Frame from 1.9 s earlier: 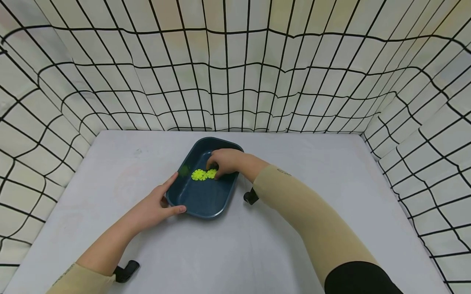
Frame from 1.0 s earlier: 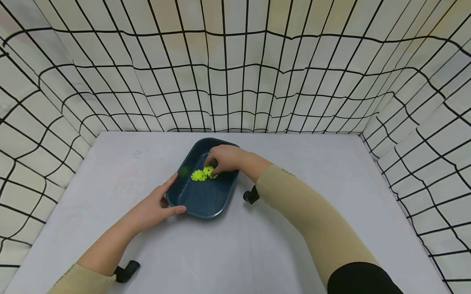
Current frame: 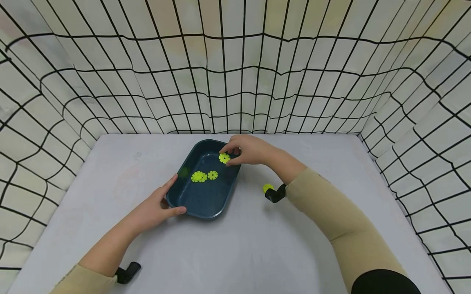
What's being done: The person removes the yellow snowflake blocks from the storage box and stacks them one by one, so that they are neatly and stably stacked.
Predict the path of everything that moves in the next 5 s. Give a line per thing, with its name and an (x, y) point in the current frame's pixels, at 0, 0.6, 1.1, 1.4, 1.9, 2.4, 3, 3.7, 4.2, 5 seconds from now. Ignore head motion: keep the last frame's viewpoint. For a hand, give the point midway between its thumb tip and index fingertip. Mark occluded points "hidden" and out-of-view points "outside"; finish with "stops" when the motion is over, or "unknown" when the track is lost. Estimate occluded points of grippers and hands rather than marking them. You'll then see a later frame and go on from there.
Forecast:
yellow snowflake block: (224, 158) (257, 174) (269, 187) stops
right hand: (215, 160) (247, 176) (260, 188) (259, 189) (258, 190) (258, 191) (258, 191) (257, 186) (243, 174) (205, 167)

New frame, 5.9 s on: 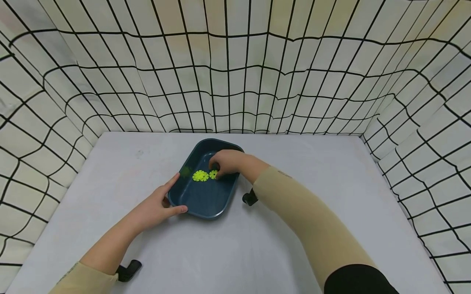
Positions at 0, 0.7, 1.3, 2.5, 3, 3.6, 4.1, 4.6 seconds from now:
yellow snowflake block: (214, 174) (215, 174) (217, 175) (212, 172) (219, 158) (242, 154) (262, 172) (272, 185)
right hand: (204, 174) (205, 177) (208, 176) (202, 169) (210, 155) (233, 150) (253, 169) (264, 182)

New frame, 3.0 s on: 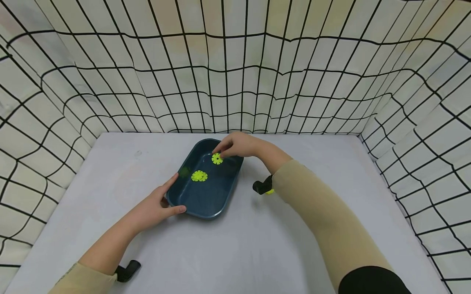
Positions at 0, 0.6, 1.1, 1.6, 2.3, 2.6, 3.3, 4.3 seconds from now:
yellow snowflake block: (217, 158) (240, 154) (261, 172) (271, 185) (269, 187) stops
right hand: (208, 155) (232, 150) (252, 169) (262, 181) (261, 183) (261, 184) (259, 189) (259, 181)

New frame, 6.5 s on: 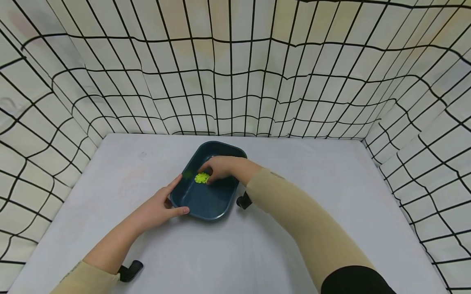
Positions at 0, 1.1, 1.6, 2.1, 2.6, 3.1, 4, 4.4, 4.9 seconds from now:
yellow snowflake block: (202, 177) (202, 185) (203, 185) (204, 178) (211, 168) (232, 159) (273, 185) (272, 189) (271, 191)
yellow snowflake block: (199, 179) (201, 186) stops
right hand: (194, 177) (193, 186) (194, 185) (194, 179) (202, 170) (222, 161) (262, 187) (262, 190) (261, 192)

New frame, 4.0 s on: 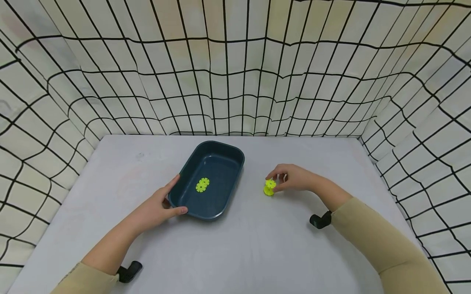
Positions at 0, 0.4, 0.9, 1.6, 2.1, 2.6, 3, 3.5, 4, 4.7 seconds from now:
right hand: (260, 186) (259, 189) (259, 191) (258, 191) (257, 192) (257, 191) (257, 188) (248, 175) (223, 166) (197, 179)

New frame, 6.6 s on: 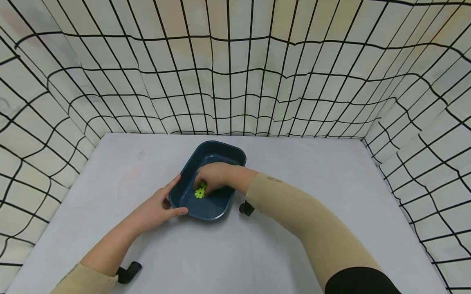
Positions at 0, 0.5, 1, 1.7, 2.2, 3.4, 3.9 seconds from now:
yellow snowflake block: (199, 193) (201, 193) (202, 193) (206, 191) (209, 187) (218, 172) (232, 164)
right hand: (191, 193) (191, 195) (193, 195) (197, 193) (198, 191) (207, 172) (222, 165)

